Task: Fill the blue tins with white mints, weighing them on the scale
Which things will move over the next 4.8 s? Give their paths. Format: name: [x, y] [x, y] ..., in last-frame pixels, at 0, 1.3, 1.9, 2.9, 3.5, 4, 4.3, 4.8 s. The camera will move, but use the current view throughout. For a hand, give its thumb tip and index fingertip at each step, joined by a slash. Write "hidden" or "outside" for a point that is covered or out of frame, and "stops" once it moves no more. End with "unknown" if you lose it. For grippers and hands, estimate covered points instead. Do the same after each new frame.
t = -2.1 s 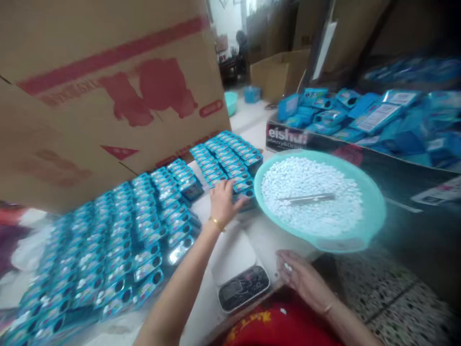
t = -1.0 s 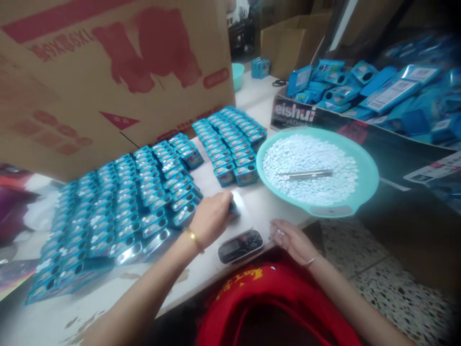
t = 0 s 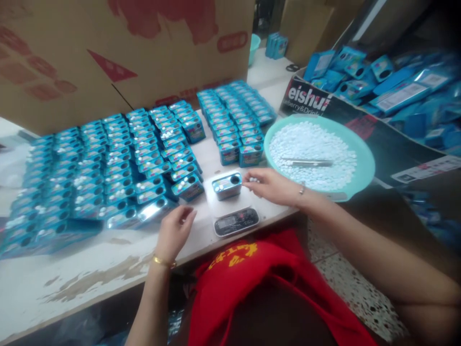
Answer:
blue mint tin: [227, 186] [227, 186] [227, 186] [227, 186] [226, 183] [224, 155] [227, 159] [227, 159]
left hand: [196, 213]/[194, 214] [200, 216]/[199, 217] [212, 205]/[212, 193] [227, 193]/[233, 188] [236, 188]/[231, 167] [231, 159]/[227, 152] [216, 133]/[212, 124] [199, 122]/[196, 122]
right hand: [246, 185]/[245, 188] [300, 180]/[300, 179] [302, 174]/[301, 176] [294, 168]/[296, 167] [261, 197]/[257, 197] [267, 200]/[262, 201] [251, 194]/[243, 192] [247, 196]/[237, 196]

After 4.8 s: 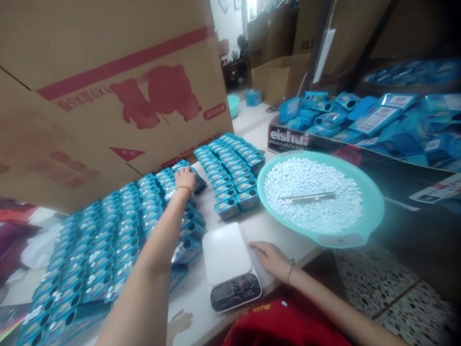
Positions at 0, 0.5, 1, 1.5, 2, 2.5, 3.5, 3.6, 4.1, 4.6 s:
blue mint tin: [194, 183] [223, 245] [223, 254] stops
left hand: [198, 179]/[196, 179] [224, 248]/[222, 244] [196, 275]/[203, 268] [198, 260]/[200, 253] [210, 285]/[218, 272] [203, 282]/[202, 271] [222, 263]/[219, 251] [213, 269]/[210, 258] [196, 300]/[193, 289] [200, 303]/[198, 295]
right hand: [255, 249]/[246, 249] [256, 260]/[251, 262] [252, 260]/[250, 266] [248, 262]/[248, 268] [248, 255]/[255, 268] [257, 246]/[253, 237] [300, 220]/[298, 210] [300, 217]/[296, 211] [278, 213]/[275, 212] [228, 246]/[224, 247]

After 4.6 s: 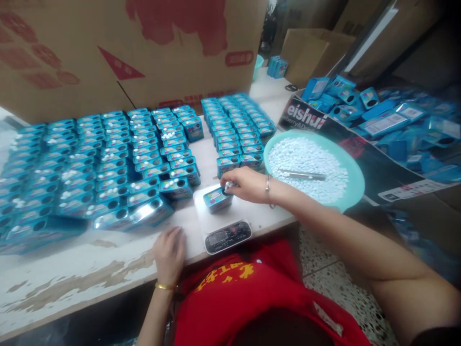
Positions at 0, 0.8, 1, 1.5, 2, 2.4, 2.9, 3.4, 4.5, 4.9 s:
blue mint tin: [218, 199] [218, 199] [218, 199] [221, 193] [228, 163] stops
blue mint tin: [193, 130] [193, 130] [193, 130] [193, 130] [193, 130] [190, 125] [190, 125] [214, 184] [215, 199] [215, 199]
left hand: [184, 237]/[182, 231] [184, 237]/[184, 232] [184, 237]/[183, 233] [224, 205]/[224, 187] [247, 177]/[249, 162] [197, 121]/[195, 115] [198, 118]/[196, 120] [223, 188]/[225, 179] [178, 242]/[175, 237] [180, 238]/[176, 229]
right hand: [227, 191]/[223, 191] [246, 185]/[247, 183] [233, 185]/[233, 183] [248, 196]/[248, 199] [264, 205]/[263, 212] [268, 204]/[266, 210] [269, 202]/[265, 210] [269, 205]/[267, 211] [227, 187]/[225, 189] [223, 185]/[223, 188]

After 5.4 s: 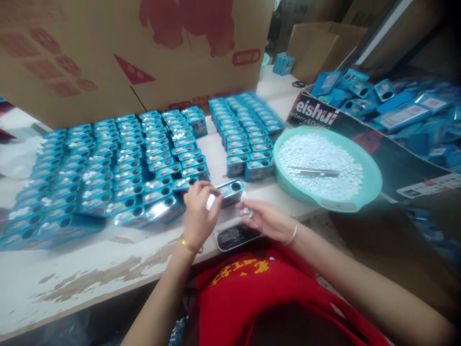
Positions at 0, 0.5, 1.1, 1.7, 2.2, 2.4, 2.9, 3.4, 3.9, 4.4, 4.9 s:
blue mint tin: [229, 193] [228, 190] [228, 198] [230, 195] [231, 196] [231, 196] [231, 196] [238, 201] [229, 199] [228, 194] [229, 195]
handful of white mints: [247, 212] [249, 214] [244, 212] [268, 214] [272, 221] [272, 219] [259, 197] [254, 216] [250, 208] [262, 210] [279, 217]
left hand: [223, 196]/[220, 196] [234, 200]/[225, 180] [225, 208]/[240, 199] [236, 203]/[225, 188] [195, 223]/[190, 216] [198, 230]/[194, 222] [198, 229]/[194, 222] [230, 207]/[237, 196] [222, 211]/[231, 203] [224, 206]/[218, 193] [210, 202]/[203, 189]
right hand: [243, 200]/[239, 208] [248, 204]/[244, 205] [243, 198]/[242, 199] [265, 207]/[262, 205] [268, 214]/[265, 212] [266, 209]/[263, 209] [253, 186]/[249, 189] [250, 203]/[247, 205] [247, 200]/[245, 202] [258, 197]/[254, 202] [276, 206]/[273, 211]

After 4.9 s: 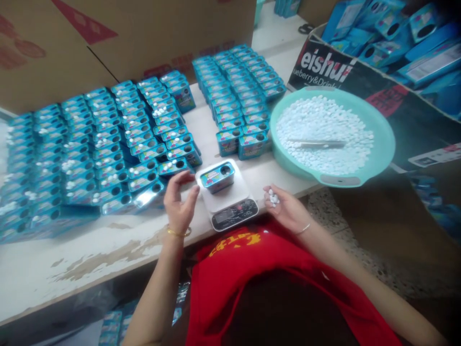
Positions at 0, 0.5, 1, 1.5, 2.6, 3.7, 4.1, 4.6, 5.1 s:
blue mint tin: [218, 178] [218, 178] [218, 178] [218, 178] [218, 178] [195, 114] [191, 106] [199, 117] [199, 117]
blue mint tin: [182, 97] [182, 97] [182, 97] [182, 97] [182, 97] [182, 97] [182, 97] [176, 94] [170, 67]
handful of white mints: [273, 197] [272, 197] [266, 191] [259, 184] [263, 183] hidden hidden hidden hidden
left hand: [197, 187]/[188, 173] [193, 189]/[189, 181] [193, 190]/[191, 184] [216, 190]/[203, 165] [188, 189]/[186, 183] [199, 125]/[193, 106] [193, 109]/[191, 98] [178, 88]/[177, 82] [174, 60]/[169, 65]
right hand: [270, 185]/[267, 190] [267, 185]/[265, 190] [218, 163]/[222, 168] [251, 166]/[246, 176] [251, 169]/[244, 169] [287, 176]/[275, 181] [326, 141]/[317, 146] [311, 147]/[301, 155] [294, 159]/[294, 149]

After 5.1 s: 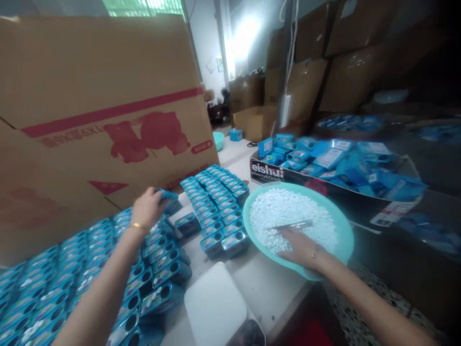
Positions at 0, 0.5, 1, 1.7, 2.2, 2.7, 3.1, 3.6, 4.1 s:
blue mint tin: [166, 201] [213, 292] [213, 300] [213, 300] [213, 300] [213, 300] [213, 300] [218, 299] [214, 303]
handful of white mints: hidden hidden hidden hidden hidden [264, 291] [259, 311] [244, 310] [245, 310]
left hand: [168, 201]/[165, 203] [219, 300]/[217, 287] outside outside outside outside outside [214, 322]/[224, 305] [210, 321]/[204, 300]
right hand: [282, 251]/[279, 237] [287, 250]/[281, 243] [294, 225]/[295, 223] [230, 281]/[228, 280] [217, 287]/[213, 291] [259, 277]/[254, 270] [256, 302]/[252, 299] [242, 293]/[239, 300] [240, 298]/[236, 298]

